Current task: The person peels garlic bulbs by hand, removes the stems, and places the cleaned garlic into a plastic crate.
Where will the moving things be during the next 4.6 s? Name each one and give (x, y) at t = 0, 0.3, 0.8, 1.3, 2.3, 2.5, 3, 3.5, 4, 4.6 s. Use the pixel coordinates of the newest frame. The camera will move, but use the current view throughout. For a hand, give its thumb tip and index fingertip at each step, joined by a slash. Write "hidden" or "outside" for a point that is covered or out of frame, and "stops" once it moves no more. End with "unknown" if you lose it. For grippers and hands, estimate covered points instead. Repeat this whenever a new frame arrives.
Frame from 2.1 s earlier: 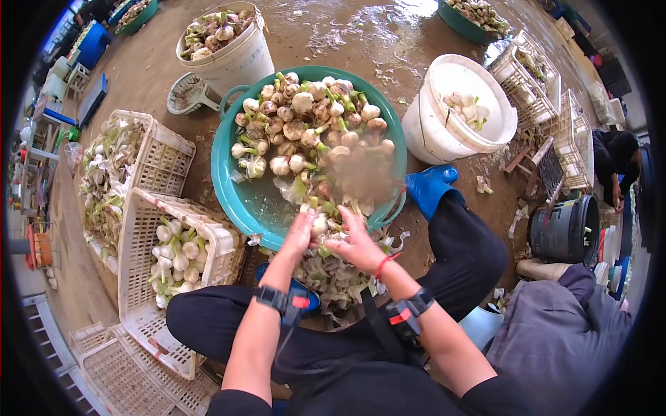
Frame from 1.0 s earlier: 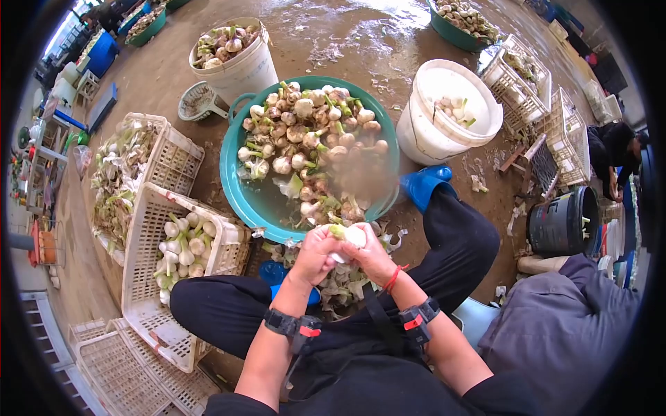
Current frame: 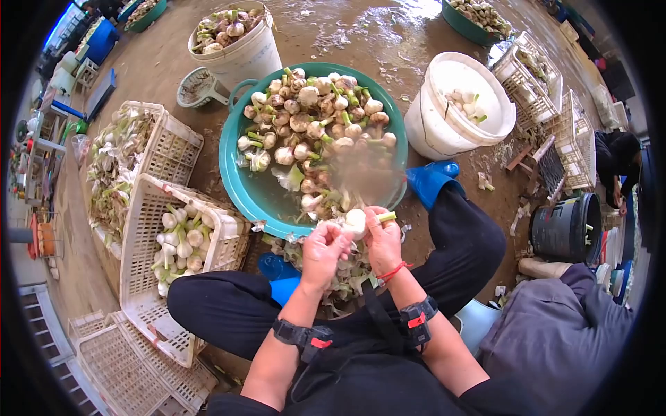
garlic bulb with green stem: (355, 223) (372, 230) (168, 219) hidden hidden hidden hidden hidden hidden hidden
garlic bulb with green stem: (309, 202) (309, 202) (309, 197) (345, 220) (370, 220) (453, 110) hidden hidden hidden hidden
garlic bulb with green stem: hidden hidden hidden hidden hidden hidden hidden (331, 203) (348, 225) (360, 236)
left hand: (347, 230)/(343, 235) (347, 254)/(345, 244) (314, 207)/(312, 197) (335, 218)/(340, 216) (338, 234)/(336, 237) (333, 238)/(326, 240) (322, 204)/(319, 204) (323, 197)/(331, 197) (335, 216)/(340, 211) (346, 232)/(344, 225)
right hand: (373, 212)/(368, 209) (388, 220)/(385, 214) (245, 212)/(246, 196) (341, 235)/(343, 205) (393, 203)/(373, 195) (419, 160)/(396, 148) (320, 218)/(321, 214) (349, 216)/(354, 199) (345, 237)/(351, 213) (361, 232)/(355, 226)

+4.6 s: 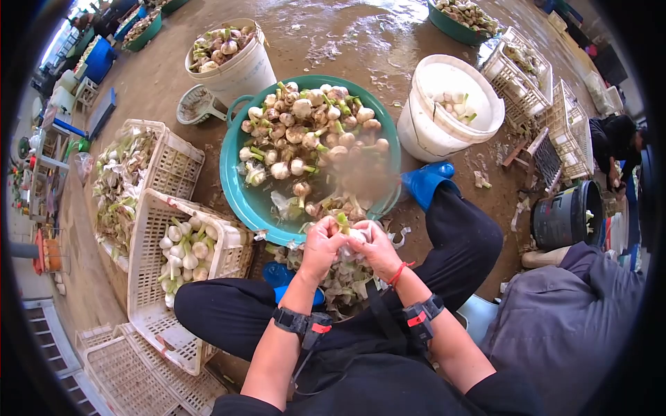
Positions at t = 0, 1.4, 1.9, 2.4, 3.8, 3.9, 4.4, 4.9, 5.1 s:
garlic bulb with green stem: (355, 237) (464, 89) hidden hidden hidden hidden hidden hidden hidden
garlic bulb with green stem: (302, 189) (298, 192) (327, 212) (339, 234) (349, 229) (351, 231) (344, 235) (354, 222) (349, 217)
left hand: (342, 234)/(339, 227) (306, 199)/(292, 194) (318, 210)/(320, 206) (321, 224)/(322, 219) (340, 244)/(340, 237) (326, 237)/(326, 230) (331, 239)/(332, 239) (346, 235)/(344, 234) (348, 228)/(346, 234)
right hand: (355, 233)/(350, 228) (464, 112)/(439, 103) (326, 232)/(326, 203) (334, 236)/(334, 220) (352, 233)/(351, 213) (357, 226)/(351, 213) (349, 234)/(342, 228) (374, 214)/(358, 212) (372, 209)/(363, 207)

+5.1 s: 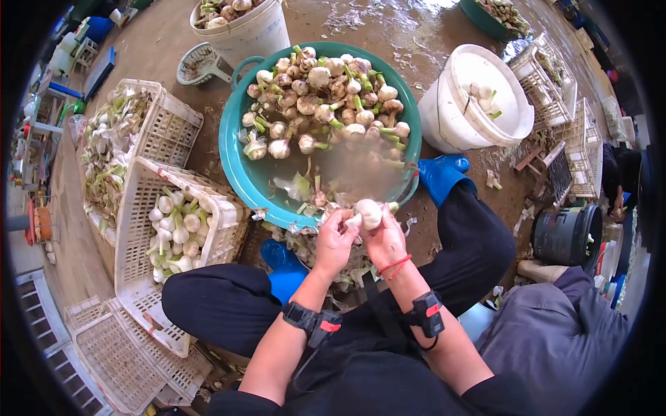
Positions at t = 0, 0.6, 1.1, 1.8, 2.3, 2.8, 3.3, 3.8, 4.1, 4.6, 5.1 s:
garlic bulb with green stem: (319, 198) (336, 197) (355, 230) (362, 246) (356, 256) (340, 271) (334, 253) (362, 210) (490, 100) hidden hidden
garlic bulb with green stem: (307, 144) (307, 144) (307, 144) (307, 144) (307, 144) (307, 144) (307, 144) (307, 144) (304, 144) (345, 188) (354, 206)
left hand: (363, 224)/(360, 230) (332, 197)/(337, 191) (345, 222)/(348, 221) (351, 242)/(351, 235) (327, 247)/(329, 233) (328, 253)/(317, 255) (327, 256)/(325, 250) (345, 218)/(346, 212) (312, 154)/(312, 137) (335, 176)/(339, 170) (340, 200)/(342, 195)
right hand: (389, 203)/(379, 199) (336, 214)/(344, 188) (350, 245)/(353, 217) (368, 237)/(352, 235) (360, 261)/(350, 236) (349, 273)/(343, 265) (340, 255)/(343, 249) (378, 199)/(367, 194) (452, 135)/(436, 127) (343, 201)/(344, 167) (358, 212)/(353, 191)

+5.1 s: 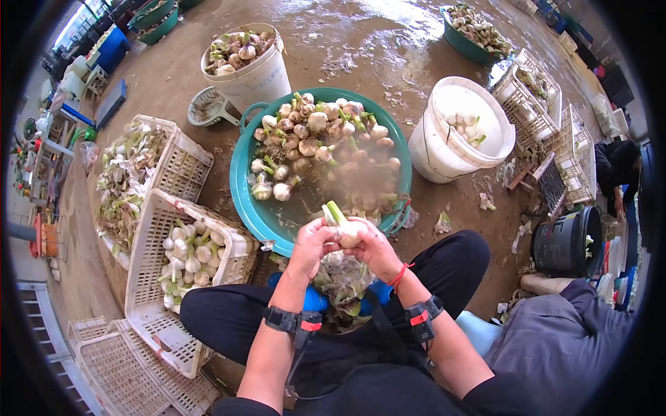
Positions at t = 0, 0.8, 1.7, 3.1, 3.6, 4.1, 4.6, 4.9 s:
garlic bulb with green stem: (351, 233) (350, 245) (364, 237) (356, 238) (359, 240) (367, 252) (203, 251) hidden
garlic bulb with green stem: (282, 191) (282, 191) (282, 191) (282, 191) (282, 191) (282, 191) (282, 191) (314, 200)
left hand: (336, 226)/(339, 222) (337, 243)/(331, 239) (348, 262)/(350, 264) (347, 245)/(341, 239) (344, 247)/(345, 244) (341, 258)/(340, 260) (297, 208)/(282, 191) (308, 197)/(311, 191)
right hand: (353, 235)/(348, 219) (353, 247)/(350, 227) (369, 233)/(359, 229) (358, 233)/(356, 228) (359, 240)/(364, 230) (377, 241)/(371, 235) (247, 225)/(243, 213) (319, 215)/(330, 190)

